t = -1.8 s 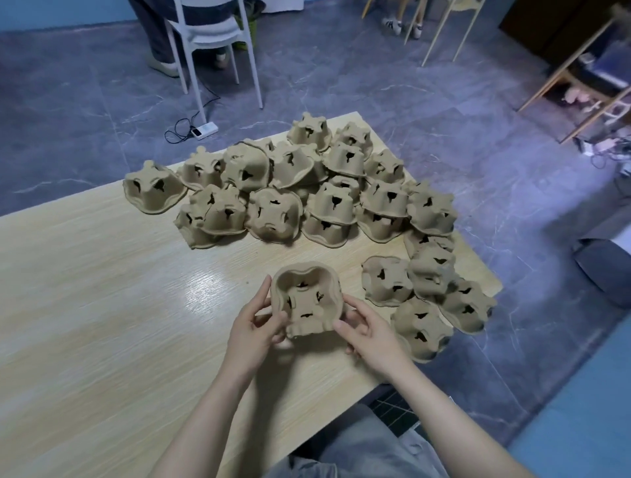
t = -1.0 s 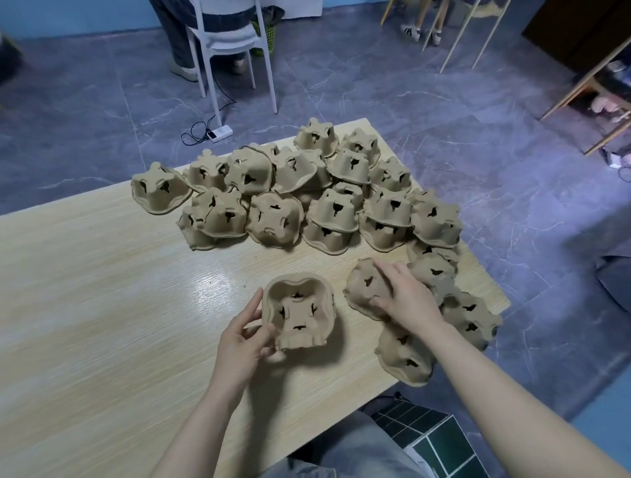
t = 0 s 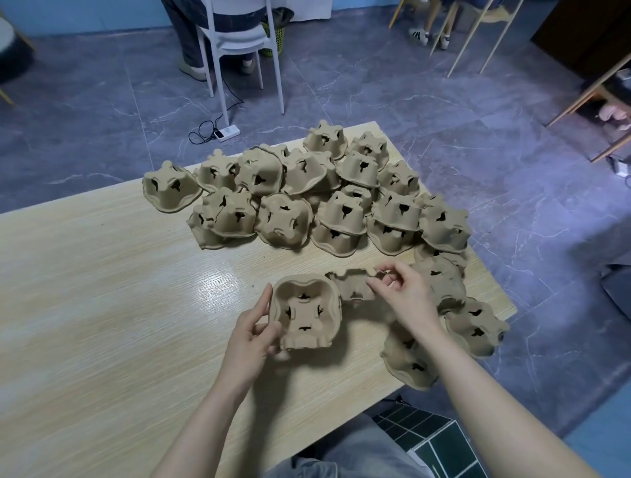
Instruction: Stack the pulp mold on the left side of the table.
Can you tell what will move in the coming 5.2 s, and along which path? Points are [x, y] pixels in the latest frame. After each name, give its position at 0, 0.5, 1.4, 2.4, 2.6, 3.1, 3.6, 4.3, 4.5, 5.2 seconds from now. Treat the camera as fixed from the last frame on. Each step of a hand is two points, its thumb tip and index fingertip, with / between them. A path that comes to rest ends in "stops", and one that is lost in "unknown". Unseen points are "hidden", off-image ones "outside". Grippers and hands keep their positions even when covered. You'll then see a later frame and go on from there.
stack of brown pulp molds: [306, 311] [307, 313] [306, 314] [306, 312] [307, 311] [307, 312] [306, 312] [302, 317] [300, 327] [307, 312]
brown pulp mold: [355, 285] [348, 260] [306, 310] hidden hidden hidden hidden hidden hidden hidden
brown pulp mold: [409, 359] [409, 359] [409, 359] [411, 354] [400, 351] [373, 303] [370, 322] [335, 281] [304, 305] [303, 314]
left hand: [278, 323]/[271, 284] [278, 311]/[276, 281] [279, 311]/[272, 281] [281, 318]/[271, 282] [281, 318]/[271, 282] [281, 318]/[271, 283] [281, 318]/[270, 283] [281, 317]/[273, 283] [273, 304]/[275, 282] [282, 312]/[273, 281]
right hand: [365, 280]/[374, 274] [372, 291]/[372, 281] [354, 333]/[338, 317] [407, 365]/[415, 316] [398, 356]/[403, 314] [363, 322]/[398, 260] [361, 311]/[382, 297] [364, 313]/[371, 299] [342, 326]/[347, 312] [349, 329]/[341, 307]

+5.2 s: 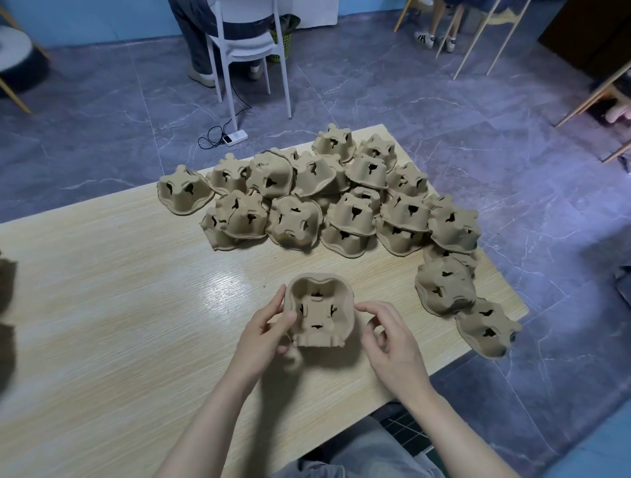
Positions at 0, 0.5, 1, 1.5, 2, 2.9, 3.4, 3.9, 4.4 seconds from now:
stack of brown pulp molds: [319, 311] [356, 300] [356, 296] [360, 293] [361, 290] [351, 302] [354, 290] [368, 295] [379, 293]
brown pulp mold: [446, 285] [446, 285] [447, 284] [440, 282] [425, 272] [355, 282] [355, 288] hidden hidden
brown pulp mold: [488, 327] [488, 327] [488, 327] [488, 327] [488, 327] [488, 327] [488, 327] [487, 317] [476, 322]
left hand: [295, 311]/[285, 281] [332, 307]/[322, 273] [335, 302]/[321, 273] [340, 297]/[324, 270] [340, 296]/[323, 266] [308, 268]/[329, 276] [326, 280]/[323, 269] [351, 303]/[337, 268] [364, 300]/[353, 269]
right hand: [361, 328]/[353, 307] [383, 312]/[387, 282] [447, 293]/[469, 261] [434, 296]/[453, 261] [443, 277]/[444, 268] [394, 288]/[385, 285] [415, 293]/[412, 272] [466, 322]/[473, 289] [467, 328]/[475, 294]

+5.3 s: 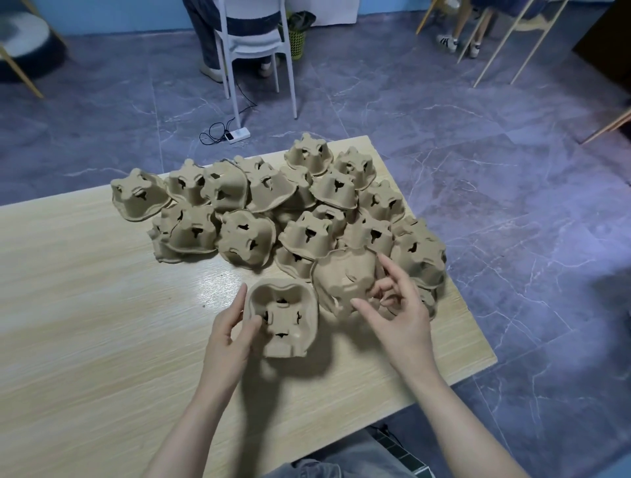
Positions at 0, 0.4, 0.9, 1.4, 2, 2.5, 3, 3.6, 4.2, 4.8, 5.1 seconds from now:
stack of brown pulp molds: [282, 317] [284, 324] [294, 336] [290, 339] [294, 328] [256, 307] [242, 310] [243, 313] [241, 317] [244, 313] [244, 313]
brown pulp mold: [347, 280] [287, 277] [302, 279] [280, 321] [281, 331] hidden hidden hidden hidden hidden hidden
brown pulp mold: [307, 235] [307, 235] [307, 235] [307, 235] [307, 235] [307, 236] [309, 239] [309, 251] [301, 261] [315, 271] [317, 274]
left hand: [259, 314]/[246, 282] [260, 299]/[268, 284] [276, 317]/[280, 287] [252, 312]/[259, 297] [278, 333]/[259, 294] [234, 315]/[220, 284] [218, 318]/[200, 289] [227, 331]/[202, 292] [226, 332]/[205, 294] [226, 327]/[207, 293] [224, 324]/[207, 291]
right hand: [351, 302]/[377, 255] [313, 303]/[317, 250] [314, 307]/[316, 297] [336, 339]/[328, 333] [327, 336]/[324, 304] [315, 250]/[314, 226] [308, 235]/[306, 204] [306, 256]/[307, 214] [298, 276]/[302, 238] [307, 265]/[321, 235] [311, 277]/[327, 265]

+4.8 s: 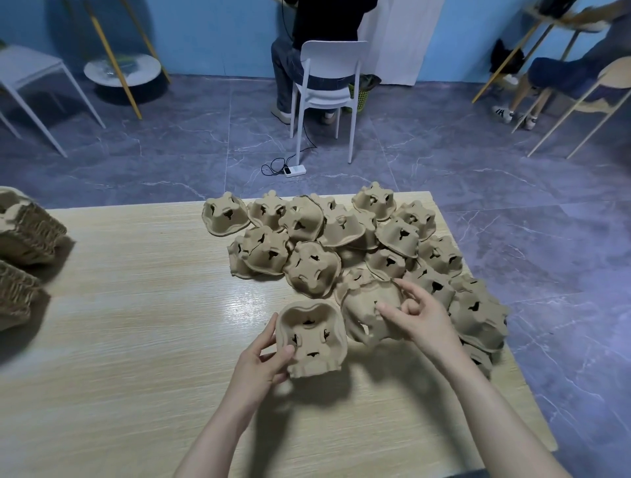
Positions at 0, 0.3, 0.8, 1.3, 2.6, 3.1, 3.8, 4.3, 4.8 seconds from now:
stack of brown pulp molds: [312, 339] [312, 338] [308, 351] [312, 338] [267, 338] [96, 377] outside outside outside
brown pulp mold: [375, 311] [377, 315] [315, 320] [310, 337] hidden hidden hidden hidden hidden
left hand: [295, 348]/[280, 313] [295, 346]/[280, 311] [267, 311]/[284, 305] [292, 329]/[279, 302] [266, 364]/[234, 323] [84, 412]/[47, 369] outside outside outside
right hand: [378, 304]/[391, 279] [381, 316]/[398, 308] [340, 352]/[342, 323] [343, 355]/[349, 324] [286, 367]/[299, 307] [120, 417]/[144, 334] outside outside [39, 385]/[55, 331]

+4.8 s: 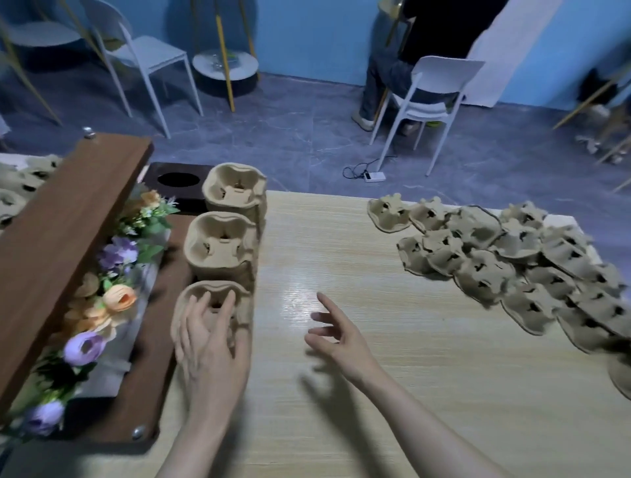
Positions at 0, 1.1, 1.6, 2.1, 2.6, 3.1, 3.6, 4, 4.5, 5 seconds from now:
brown pulp mold: hidden [618, 313] [620, 302] outside [630, 384] [574, 379] [579, 380] outside outside [601, 383]
brown pulp mold: outside outside outside outside outside outside outside [617, 345] [598, 358] [574, 375]
left hand: [236, 333]/[232, 298] [550, 381]/[544, 356] [557, 381]/[554, 358] [593, 348]/[592, 323] [597, 355]/[600, 346] [544, 361]/[547, 364] [542, 372]/[542, 350] [612, 359]/[594, 344] [574, 373]/[586, 365] [545, 384]/[563, 379]
right hand: [308, 339]/[317, 295] [628, 342]/outside [628, 321]/[626, 298] outside [612, 344]/[608, 335] outside outside [620, 370]/outside outside/[621, 364] [610, 398]/[605, 392]

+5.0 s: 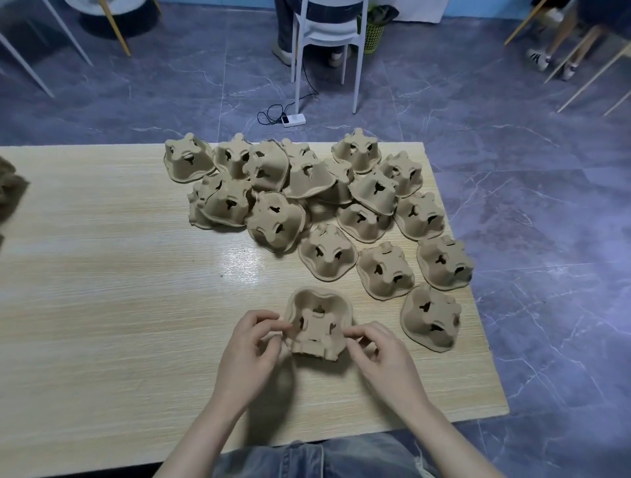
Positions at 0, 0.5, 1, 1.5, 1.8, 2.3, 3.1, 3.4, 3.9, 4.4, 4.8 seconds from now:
brown pulp mold: [317, 330] [331, 330] [338, 327] [335, 330] [335, 329] [327, 324] [321, 327] [327, 320] [323, 320] [317, 316] [316, 316]
brown pulp mold: [318, 322] [333, 328] hidden hidden hidden hidden hidden hidden hidden hidden hidden
brown pulp mold: [431, 317] [431, 317] [431, 319] [431, 321] [435, 325] [416, 315] [328, 315] [328, 317] hidden hidden hidden
brown pulp mold: [385, 270] [385, 270] [385, 270] [385, 270] [385, 270] [385, 270] [385, 270] [385, 270] [382, 270] [384, 276] [390, 284]
left hand: [278, 336]/[293, 329] [308, 331]/[301, 292] [309, 330]/[311, 292] [305, 333]/[307, 295] [308, 332]/[309, 295] [302, 326]/[305, 292] [298, 310]/[295, 289] [301, 313]/[298, 287] [302, 330]/[289, 289] [296, 327]/[284, 296] [290, 325]/[285, 297]
right hand: [346, 342]/[340, 337] [347, 344]/[353, 314] [425, 319]/[442, 301] [422, 337]/[440, 328] [426, 339]/[449, 296] [427, 329]/[425, 321] [342, 349]/[341, 345] [336, 353]/[335, 350] [382, 260]/[393, 236] [379, 276]/[395, 243] [388, 303]/[404, 253]

